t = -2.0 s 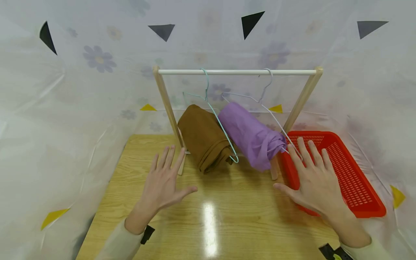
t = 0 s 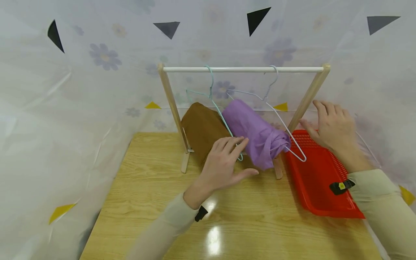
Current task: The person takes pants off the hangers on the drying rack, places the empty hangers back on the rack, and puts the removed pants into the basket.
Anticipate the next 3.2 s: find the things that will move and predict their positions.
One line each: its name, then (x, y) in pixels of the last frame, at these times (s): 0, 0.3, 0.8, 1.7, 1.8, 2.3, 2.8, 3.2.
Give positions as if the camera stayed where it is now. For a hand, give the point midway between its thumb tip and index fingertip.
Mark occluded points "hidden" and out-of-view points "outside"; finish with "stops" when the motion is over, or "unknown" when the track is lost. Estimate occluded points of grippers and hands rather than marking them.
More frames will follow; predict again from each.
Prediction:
left hand: (254, 157) (265, 155) (276, 150) (287, 144) (287, 144) (293, 139) stops

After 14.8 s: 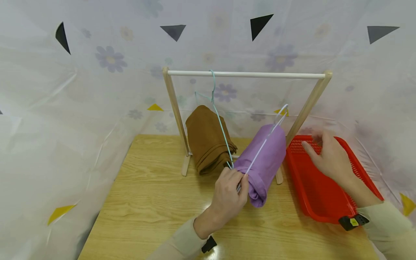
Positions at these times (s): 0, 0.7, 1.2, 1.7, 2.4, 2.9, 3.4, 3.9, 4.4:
right hand: (310, 141) (302, 156) (295, 165) (286, 168) (278, 167) (273, 165) (272, 161) (277, 159) (276, 158)

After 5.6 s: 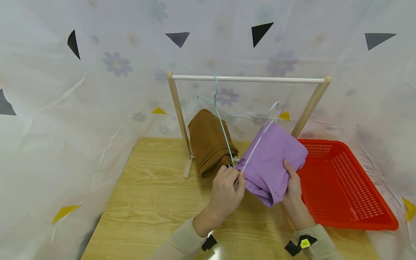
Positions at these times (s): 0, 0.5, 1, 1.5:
right hand: (284, 159) (289, 154) (292, 149) unknown

